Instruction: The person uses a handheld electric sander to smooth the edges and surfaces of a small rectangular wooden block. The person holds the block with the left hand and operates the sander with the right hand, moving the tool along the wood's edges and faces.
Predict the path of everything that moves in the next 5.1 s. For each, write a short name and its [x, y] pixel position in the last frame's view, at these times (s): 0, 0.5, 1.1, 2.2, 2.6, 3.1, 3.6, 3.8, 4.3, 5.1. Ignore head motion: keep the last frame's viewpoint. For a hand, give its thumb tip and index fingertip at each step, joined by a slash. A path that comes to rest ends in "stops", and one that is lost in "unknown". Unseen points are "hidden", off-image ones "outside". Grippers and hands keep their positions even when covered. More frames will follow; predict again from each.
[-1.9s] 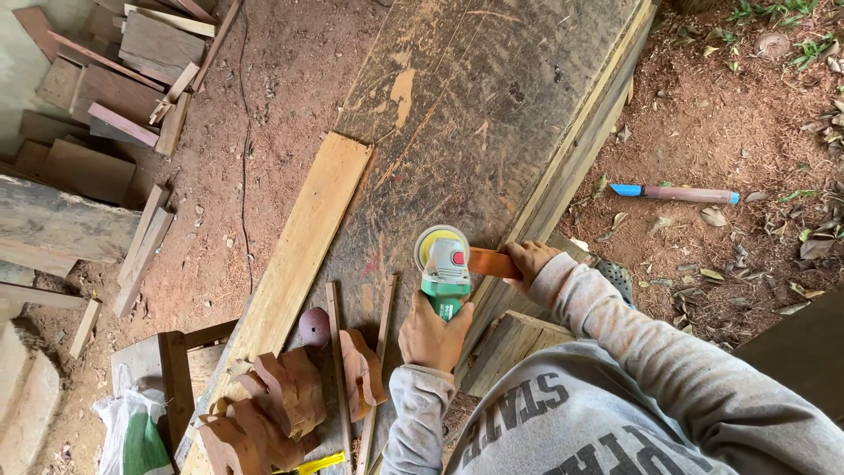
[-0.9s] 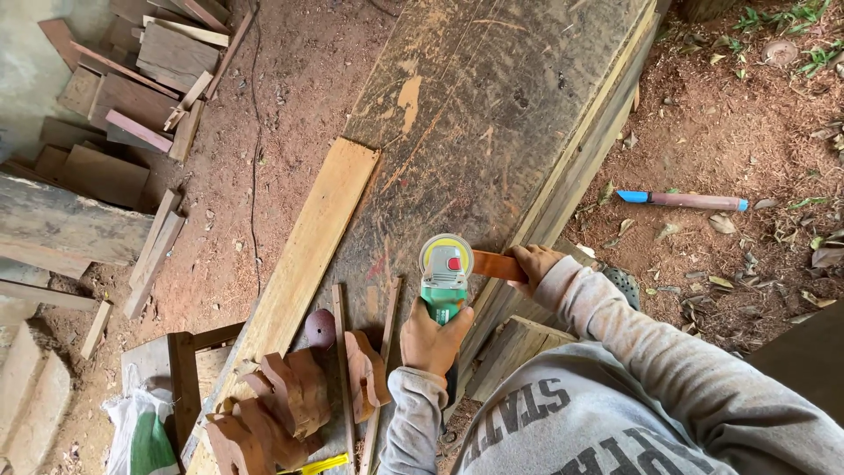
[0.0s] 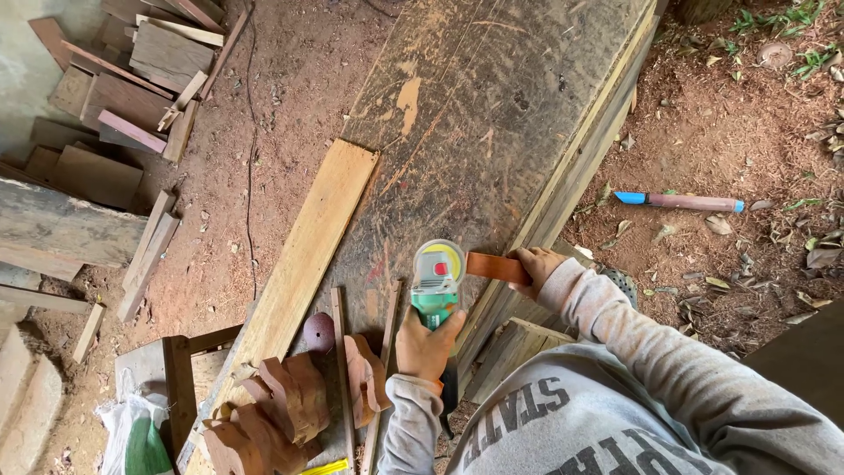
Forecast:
green and silver electric disc sander: [434, 292] [408, 318] [413, 335] [430, 340] [416, 344] [421, 345] [432, 348] [435, 345] [430, 345] [447, 343]
notched orange-brown wooden block: [498, 268] [504, 254] [490, 239] [478, 246] [485, 248] [488, 245] [486, 253] stops
left hand: [469, 314]/[438, 310] [432, 338]/[427, 329] [440, 365]/[433, 340] [456, 374]/[446, 344] [443, 375]/[437, 352] [447, 377]/[440, 351] [458, 382]/[450, 354] [460, 381]/[451, 350] [456, 376]/[451, 349] [471, 380]/[464, 349]
right hand: [513, 286]/[512, 258] [517, 250]/[513, 258] [491, 284]/[487, 229] [481, 294]/[477, 240] [487, 283]/[485, 230] [493, 271]/[490, 221] [490, 271]/[478, 228] [482, 271]/[479, 228] [491, 270]/[482, 231] [496, 261]/[481, 237]

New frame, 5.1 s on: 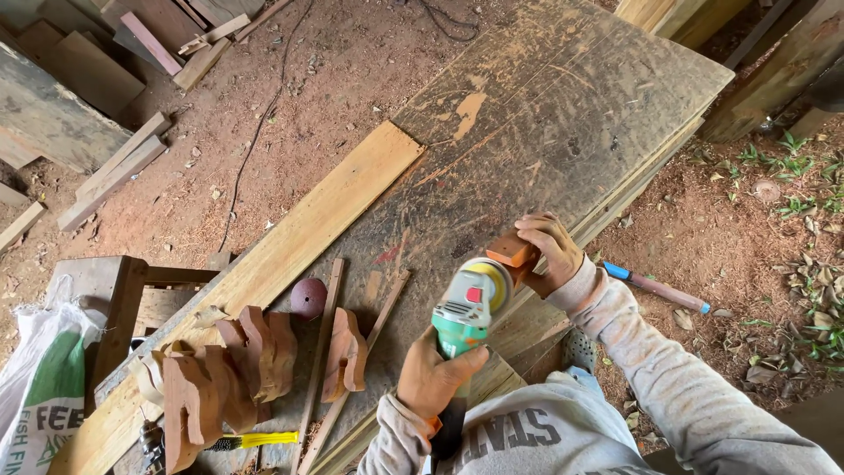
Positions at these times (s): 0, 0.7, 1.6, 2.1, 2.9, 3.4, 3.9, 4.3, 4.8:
green and silver electric disc sander: [464, 317] [478, 326] [459, 321] [453, 321] [474, 323] [474, 323] [476, 323] [479, 325] [469, 325]
left hand: [481, 355]/[475, 328] [494, 367]/[488, 333] [482, 358]/[475, 331] [473, 358]/[466, 335] [493, 363]/[480, 335] [490, 365]/[479, 336] [490, 366]/[479, 337] [494, 368]/[483, 334] [484, 364]/[476, 332]
right hand: [517, 263]/[519, 234] [523, 252]/[521, 237] [523, 251]/[522, 236] [516, 270]/[541, 229] [524, 256]/[524, 239] [514, 256]/[539, 224] [521, 250]/[526, 234] [513, 250]/[532, 227] [522, 249]/[541, 228]

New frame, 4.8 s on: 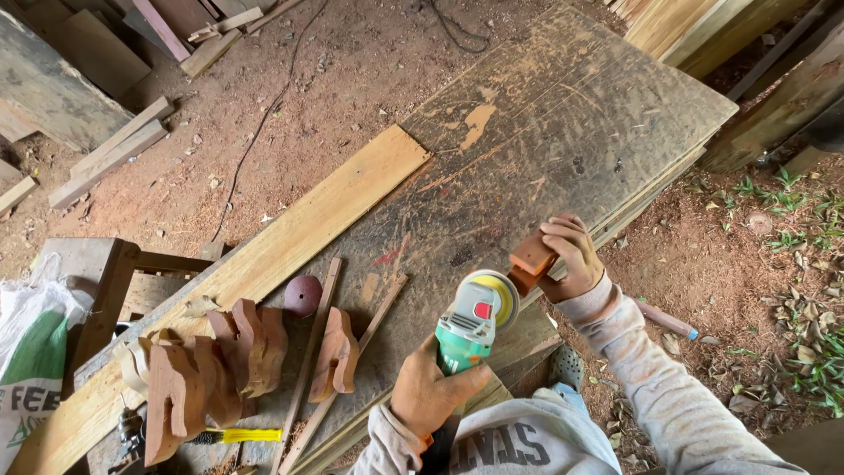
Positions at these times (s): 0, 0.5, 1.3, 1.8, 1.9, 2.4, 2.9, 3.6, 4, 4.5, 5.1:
green and silver electric disc sander: [468, 331] [471, 327] [454, 314] [460, 305] [446, 301] [463, 303] [443, 305] [415, 313] [420, 322] [466, 301] [485, 308]
notched orange-brown wooden block: [533, 260] [529, 258] [527, 254] [524, 259] [520, 261] [510, 283] [507, 294] [506, 288] [520, 300] [524, 308] [526, 315]
left hand: [482, 372]/[475, 339] [484, 372]/[473, 342] [473, 351]/[460, 321] [477, 343]/[464, 309] [467, 337]/[454, 313] [481, 342]/[463, 310] [464, 339]/[450, 308] [440, 342]/[427, 325] [440, 352]/[428, 343] [478, 336]/[449, 324] [488, 338]/[461, 326]
right hand: [525, 258]/[547, 239] [522, 260]/[536, 245] [508, 290]/[528, 259] [505, 300]/[523, 258] [505, 299]/[523, 261] [499, 315]/[506, 277] [501, 318]/[508, 283] [508, 334]/[508, 279] [535, 300]/[532, 292] [527, 308]/[527, 311] [526, 312]/[522, 313]

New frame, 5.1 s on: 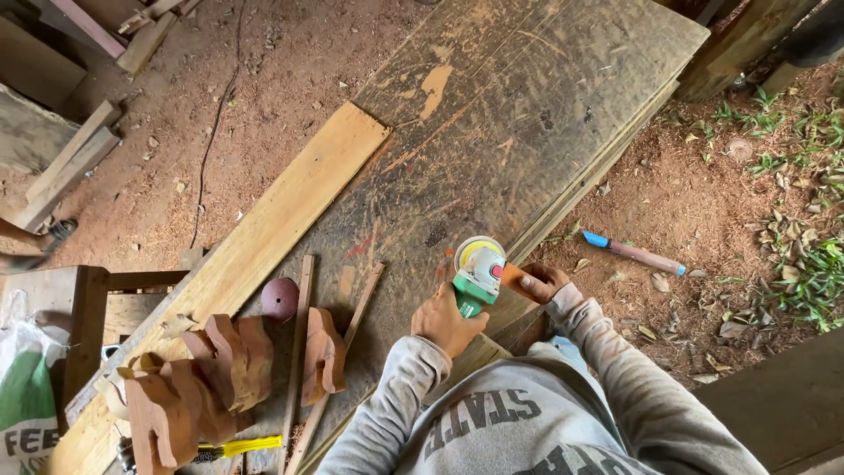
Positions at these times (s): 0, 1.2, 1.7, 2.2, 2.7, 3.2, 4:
green and silver electric disc sander: [476, 284] [485, 271] [470, 260] [483, 268] [462, 262] [476, 267] [474, 266]
notched orange-brown wooden block: [521, 281] [520, 268] [516, 263] [522, 268] stops
left hand: [484, 314]/[455, 305] [494, 304]/[461, 286] [486, 294]/[450, 284] [498, 300]/[461, 281] [493, 290]/[462, 280] [496, 299]/[461, 285] [500, 297]/[463, 283]
right hand: [520, 279]/[517, 279] [515, 282]/[522, 255] stops

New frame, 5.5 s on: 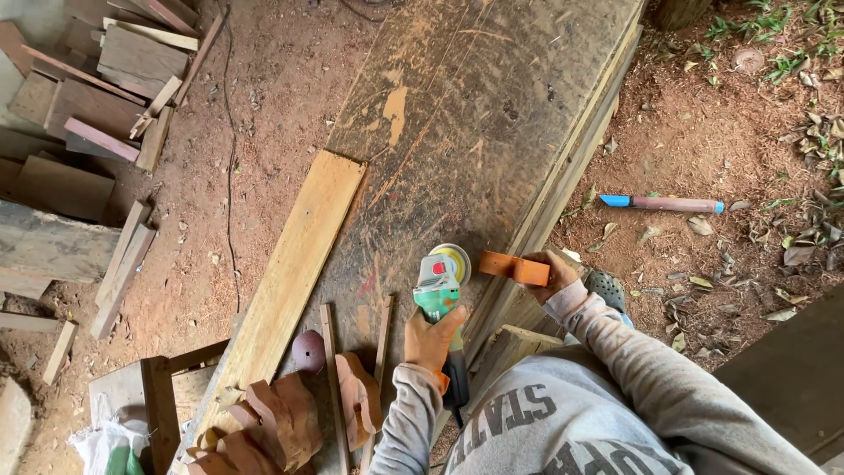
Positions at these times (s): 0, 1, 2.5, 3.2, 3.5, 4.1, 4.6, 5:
green and silver electric disc sander: [438, 290] [451, 285] [447, 283] [476, 282] [456, 280] [421, 306] [391, 362] [395, 373]
notched orange-brown wooden block: [514, 268] [517, 271] [515, 267] [523, 271] [521, 268] [519, 263] [523, 303] [517, 307]
left hand: [469, 309]/[451, 312] [485, 305]/[459, 303] [479, 304]/[458, 301] [500, 313]/[460, 296] [488, 303]/[461, 298] [444, 329]/[438, 319] [415, 383]/[413, 376] [417, 392]/[417, 387]
right hand: [518, 281]/[517, 258] [516, 280]/[518, 259] [517, 282]/[518, 255] [530, 282]/[528, 256] [527, 282]/[526, 255] [527, 295]/[531, 251] [534, 316]/[513, 280] [527, 312]/[501, 286]

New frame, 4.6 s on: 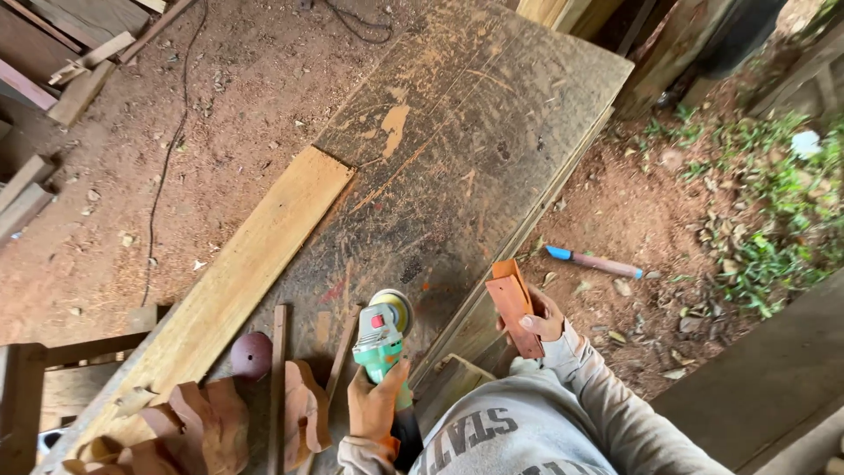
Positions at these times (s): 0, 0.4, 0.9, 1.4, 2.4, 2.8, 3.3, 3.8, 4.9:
green and silver electric disc sander: [378, 343] [378, 356] [394, 348] [442, 309] [444, 291] [450, 291] [449, 291] [451, 288] [385, 318]
notched orange-brown wooden block: [514, 310] [513, 310] [490, 274] [491, 275] [491, 278] [494, 269] [494, 268] [493, 265] [472, 278]
left hand: [401, 367]/[397, 361] [399, 377]/[396, 374] [414, 370]/[409, 365] [466, 338]/[439, 333] [466, 316]/[441, 319] [472, 319]/[451, 319] [473, 319]/[450, 319] [477, 316]/[450, 318] [416, 330]/[402, 344]
right hand: [525, 322]/[506, 287] [524, 316]/[498, 289] [496, 304]/[507, 266] [496, 301]/[500, 253] [493, 254]/[478, 270] [496, 248]/[477, 253] [497, 247]/[479, 252] [497, 245]/[476, 251] [486, 262]/[478, 266]

